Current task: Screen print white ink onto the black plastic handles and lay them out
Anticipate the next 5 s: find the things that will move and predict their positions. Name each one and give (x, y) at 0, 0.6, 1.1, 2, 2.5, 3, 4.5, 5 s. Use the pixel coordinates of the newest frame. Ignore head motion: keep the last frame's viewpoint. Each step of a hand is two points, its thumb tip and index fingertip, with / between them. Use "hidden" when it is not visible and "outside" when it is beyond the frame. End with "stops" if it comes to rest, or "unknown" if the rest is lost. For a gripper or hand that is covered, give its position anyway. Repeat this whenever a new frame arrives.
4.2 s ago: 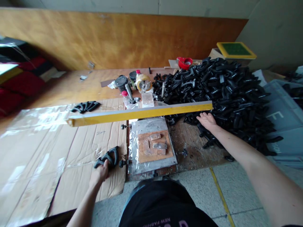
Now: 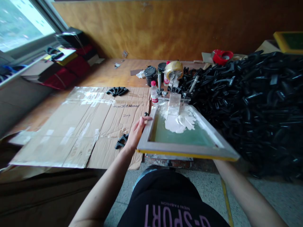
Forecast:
yellow-edged screen printing frame: (179, 131) (173, 135) (173, 135) (176, 106) stops
clear block squeegee: (174, 103) (177, 137) (176, 134) (177, 93) stops
black plastic handle: (137, 137) (137, 137) (137, 137) (137, 137) (134, 135) (134, 134) (116, 99) (119, 101)
black plastic handle: (125, 139) (125, 139) (125, 139) (125, 139) (125, 139) (128, 135) (113, 99) (115, 101)
black plastic handle: (122, 141) (122, 141) (122, 141) (122, 141) (122, 141) (124, 136) (109, 99) (112, 100)
black plastic handle: (119, 145) (119, 145) (119, 145) (119, 145) (119, 145) (118, 138) (105, 99) (108, 101)
black plastic handle: hidden hidden hidden (170, 133) (114, 155) (112, 140) (100, 100) (104, 102)
left hand: (144, 119)/(151, 119) (154, 138)/(153, 134) (154, 137)/(153, 133) (164, 138)/(168, 141) (119, 151)/(124, 155) (117, 143)/(117, 146) (116, 109)/(111, 104) unknown
right hand: (193, 126)/(191, 126) (177, 139)/(176, 141) (173, 137)/(171, 135) (175, 136)/(176, 137) (133, 143)/(135, 141) (133, 144)/(133, 139) (127, 146)/(126, 139) (193, 124)/(189, 122)

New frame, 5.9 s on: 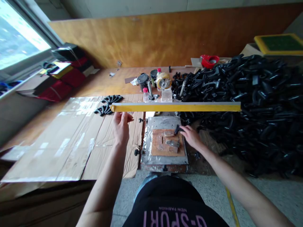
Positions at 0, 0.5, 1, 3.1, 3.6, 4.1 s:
yellow-edged screen printing frame: (174, 107) (170, 128) (167, 139) (176, 105) (176, 105) (169, 139)
black plastic handle: (179, 129) hidden hidden (138, 139) (122, 148) (122, 148)
left hand: (126, 113)/(129, 114) (132, 116)/(140, 120) (137, 130)/(143, 131) (141, 140)/(143, 144) (131, 125)/(131, 127) (142, 137)/(145, 134)
right hand: (183, 132)/(180, 128) (170, 141)/(164, 140) unknown

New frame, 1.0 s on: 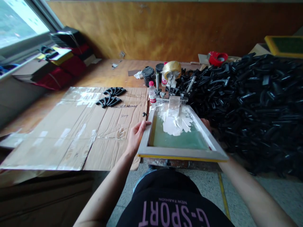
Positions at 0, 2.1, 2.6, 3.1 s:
yellow-edged screen printing frame: (177, 132) (187, 99) (187, 99) (175, 134)
black plastic handle: hidden (143, 132) (129, 139) (129, 139)
left hand: (146, 122)/(151, 124) (147, 134)/(147, 138) (138, 117)/(137, 119) (149, 129)/(152, 127)

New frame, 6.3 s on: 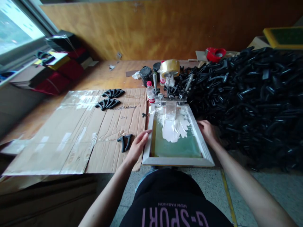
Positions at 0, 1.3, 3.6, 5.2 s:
yellow-edged screen printing frame: (175, 134) hidden (176, 134) (193, 103)
right hand: (196, 120)/(193, 117) (180, 106)/(179, 96) (196, 125)/(192, 120) unknown

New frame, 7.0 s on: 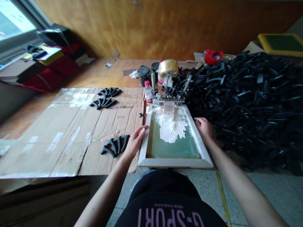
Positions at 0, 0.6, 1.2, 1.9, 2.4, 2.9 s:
yellow-edged screen printing frame: (172, 135) (169, 135) (171, 137) (176, 98) stops
clear block squeegee: (169, 110) (172, 141) (171, 112) (171, 89) stops
black plastic handle: (107, 151) (107, 151) (107, 151) (107, 151) (107, 151) (105, 143)
black plastic handle: hidden hidden hidden (167, 132) (99, 160) (100, 146)
left hand: (145, 130)/(148, 127) (150, 137)/(148, 132) (146, 132)/(146, 127) (162, 137)/(166, 140) (102, 154)/(110, 159) (103, 145)/(104, 151)
right hand: (194, 121)/(190, 118) (175, 141)/(173, 143) (173, 112)/(171, 101) (171, 134)/(172, 136) (123, 147)/(123, 144) (122, 149)/(122, 142)

